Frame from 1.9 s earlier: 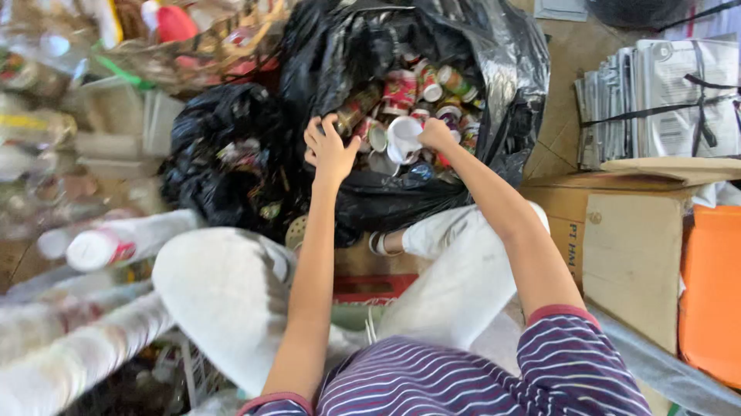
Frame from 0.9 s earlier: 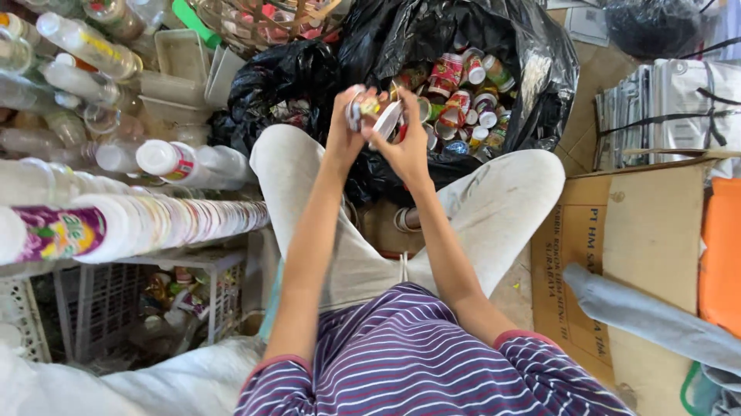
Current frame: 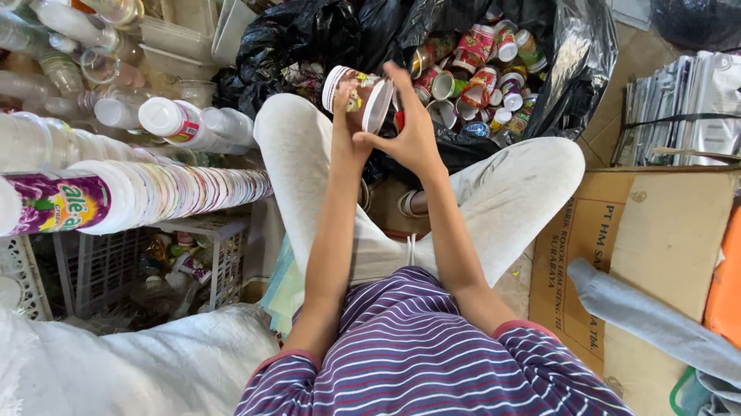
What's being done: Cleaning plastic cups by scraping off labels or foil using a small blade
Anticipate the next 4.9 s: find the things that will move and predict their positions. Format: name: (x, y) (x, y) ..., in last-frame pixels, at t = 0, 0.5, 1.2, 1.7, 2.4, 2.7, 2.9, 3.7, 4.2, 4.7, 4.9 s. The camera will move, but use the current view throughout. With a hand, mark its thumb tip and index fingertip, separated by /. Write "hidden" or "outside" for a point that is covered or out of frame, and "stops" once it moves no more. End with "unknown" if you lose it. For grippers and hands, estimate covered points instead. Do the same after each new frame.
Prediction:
white plastic cup with brown label: (358, 97) (360, 97) (372, 132) (352, 145) (355, 106) (371, 112) (379, 113) (373, 168) (378, 189) (383, 187) (385, 187)
red utility knife: (398, 119) (412, 136) (436, 163) (427, 165) (432, 167) (437, 179) (437, 178) (441, 198) (455, 212) stops
brown foil lid scrap: hidden hidden hidden hidden hidden hidden hidden (414, 149) (422, 168) (428, 168) (429, 169)
left hand: (344, 91)/(354, 74) (323, 86)/(357, 69) (326, 123)/(364, 97) (294, 138)/(344, 99) (301, 130)/(343, 91) (318, 132)/(361, 98) (331, 134)/(366, 96) (397, 219)/(372, 145) (411, 238)/(376, 162) (415, 239)/(383, 164) (416, 237)/(385, 163)
right hand: (356, 141)/(389, 67) (417, 133)/(421, 124) (410, 156)/(444, 118) (399, 165)/(412, 129) (408, 161)/(441, 127) (411, 174)/(426, 153) (414, 173)/(429, 151) (418, 206)/(425, 177) (430, 217)/(453, 173) (433, 218)/(442, 182) (435, 221)/(436, 193)

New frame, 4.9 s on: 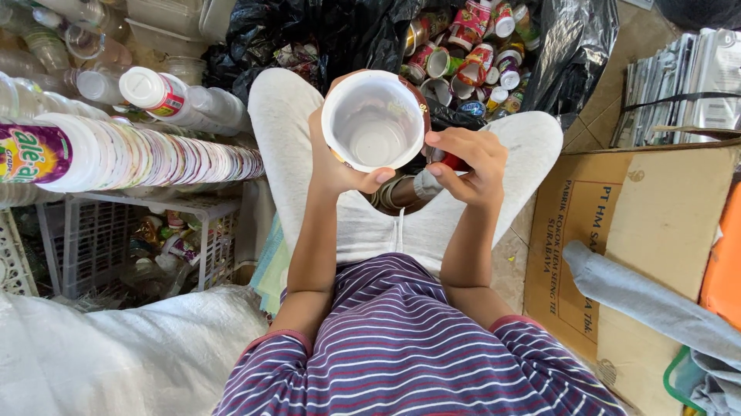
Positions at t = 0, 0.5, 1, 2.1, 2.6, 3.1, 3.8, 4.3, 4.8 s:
white plastic cup with brown label: (374, 121) (379, 126) (377, 128) (341, 133) (350, 161) (295, 143) (297, 126) (297, 90) (346, 109)
red utility knife: (448, 158) (453, 160) (452, 164) (416, 101) (364, 45) (344, 37) (341, 6) (386, 82) (410, 127)
brown foil lid scrap: (420, 102) (424, 105) (422, 108) (386, 108) (312, 17) hidden hidden hidden hidden
left hand: (405, 175)/(375, 97) (402, 172)/(374, 80) (401, 177)/(374, 84) (350, 180)/(352, 103) (335, 197)/(367, 142) (292, 184)/(304, 118) (308, 174)/(297, 97) (325, 132)/(266, 59) (347, 121)/(294, 74)
right hand: (427, 167)/(428, 138) (427, 164)/(449, 109) (424, 168)/(430, 150) (389, 102)/(387, 95) (348, 50)/(356, 50) (325, 36)/(319, 30) (316, 2)/(318, 6) (374, 39)/outside (386, 128)/(390, 90)

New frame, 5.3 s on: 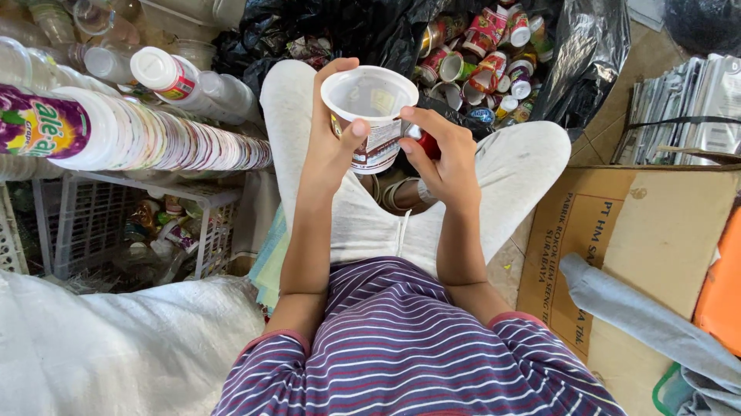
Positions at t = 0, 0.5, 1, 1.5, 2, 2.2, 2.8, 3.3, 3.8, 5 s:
white plastic cup with brown label: (369, 116) (373, 116) (373, 115) (374, 112) (366, 109) (363, 112) (332, 116) (291, 106) (279, 96) (315, 138)
red utility knife: (425, 141) (427, 141) (429, 143) (432, 150) (433, 149) (435, 146) (422, 87) (355, 26) (359, 59) (390, 140)
left hand: (370, 123)/(350, 65) (381, 119)/(354, 66) (384, 125)/(351, 69) (394, 135)/(347, 68) (395, 143)/(328, 77) (392, 151)/(326, 79) (341, 157)/(313, 75) (303, 143)/(264, 68) (312, 132)/(236, 65) (349, 175)/(276, 106)
right hand: (399, 142)/(408, 113) (399, 146)/(412, 115) (401, 146)/(413, 120) (405, 153)/(410, 127) (409, 153)/(411, 127) (413, 148)/(411, 121) (403, 74)/(404, 50) (337, 28)/(339, 10) (357, 58)/(338, 34) (379, 141)/(376, 124)

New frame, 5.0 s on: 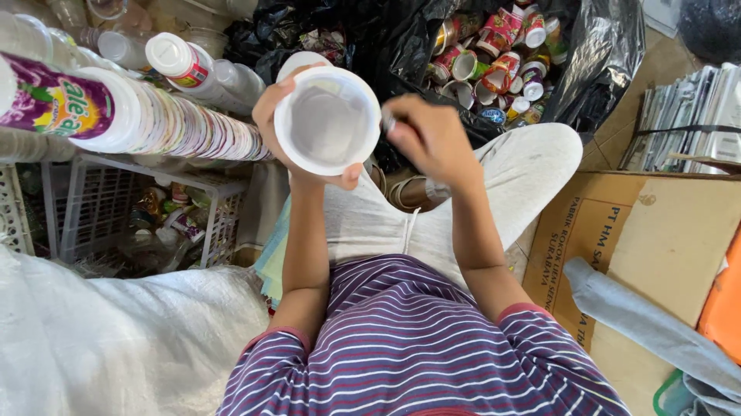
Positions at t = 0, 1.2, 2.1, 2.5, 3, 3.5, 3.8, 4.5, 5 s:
white plastic cup with brown label: (326, 120) (347, 89) (353, 46) (374, 66) (390, 112) (390, 111) (374, 98) (362, 93) (373, 106)
red utility knife: (399, 128) (406, 121) (422, 118) (465, 113) (456, 152) (451, 153) (435, 139) (442, 137) (436, 142)
left hand: (359, 160)/(289, 85) (348, 100)/(324, 57) (336, 89)/(330, 23) (416, 110)/(348, 23) (432, 138)/(367, 60) (430, 142)/(370, 64) (412, 132)/(344, 49) (401, 126)/(335, 44) (414, 130)/(347, 58)
right hand: (388, 129)/(386, 112) (352, 141)/(377, 91) (422, 76)/(423, 87) (502, 77)/(469, 57) (438, 165)/(454, 153) (431, 167)/(452, 154) (415, 151)/(439, 145) (424, 147)/(447, 147) (418, 154)/(441, 147)

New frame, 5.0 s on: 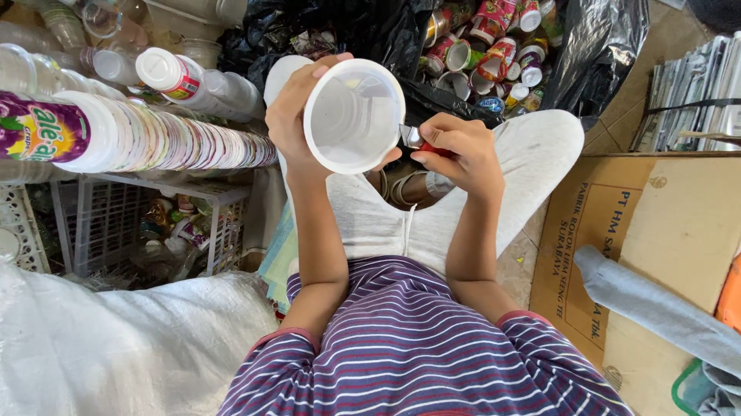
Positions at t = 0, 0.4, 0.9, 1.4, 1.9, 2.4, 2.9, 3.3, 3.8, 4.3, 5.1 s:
white plastic cup with brown label: (354, 117) (358, 121) (364, 118) (371, 119) (365, 116) (370, 110) (367, 110) (369, 110) (367, 105) (387, 112) (386, 109)
red utility knife: (426, 144) (429, 147) (435, 154) (443, 137) (455, 125) (468, 131) (462, 128) (462, 129) (475, 115) (464, 120) (466, 120)
left hand: (400, 136)/(322, 72) (400, 138)/(328, 77) (408, 152)/(345, 73) (412, 148)/(344, 73) (405, 153)/(338, 68) (410, 142)/(351, 67) (410, 142)/(348, 64) (408, 143)/(351, 66) (408, 133)/(348, 60) (428, 121)/(388, 79) (421, 114)/(392, 76)
right hand: (408, 158)/(431, 150) (410, 163)/(431, 153) (415, 164)/(430, 156) (419, 148)/(445, 143) (434, 126)/(450, 132) (421, 129)/(474, 100) (419, 125)/(467, 97) (420, 124)/(468, 100) (431, 108)/(477, 86) (429, 117)/(463, 76) (422, 113)/(466, 78)

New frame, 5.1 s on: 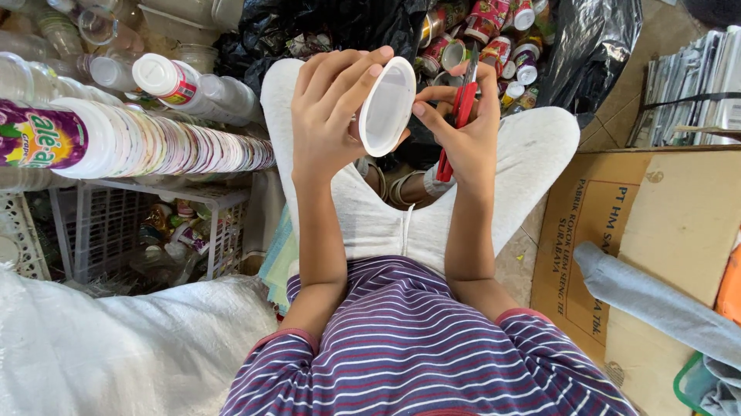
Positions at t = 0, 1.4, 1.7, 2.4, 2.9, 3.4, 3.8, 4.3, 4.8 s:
white plastic cup with brown label: (380, 106) (361, 109) (367, 121) (375, 121) (383, 110) (386, 106) (373, 101) (381, 109) (395, 114)
red utility knife: (460, 116) (432, 153) (438, 159) (445, 160) (444, 118) (450, 121) stops
left hand: (414, 111)/(384, 73) (404, 152)/(333, 63) (408, 165)/(345, 70) (414, 162)/(362, 70) (422, 139)/(373, 62) (423, 132)/(372, 60) (413, 127)/(360, 54) (423, 133)/(370, 63) (434, 138)/(390, 69)
right hand: (416, 109)/(458, 74) (438, 125)/(428, 131) (437, 131)/(420, 130) (443, 133)/(424, 132) (433, 114)/(440, 135) (430, 112)/(442, 134) (426, 111)/(437, 133) (429, 108)/(435, 128) (438, 114)/(450, 138)

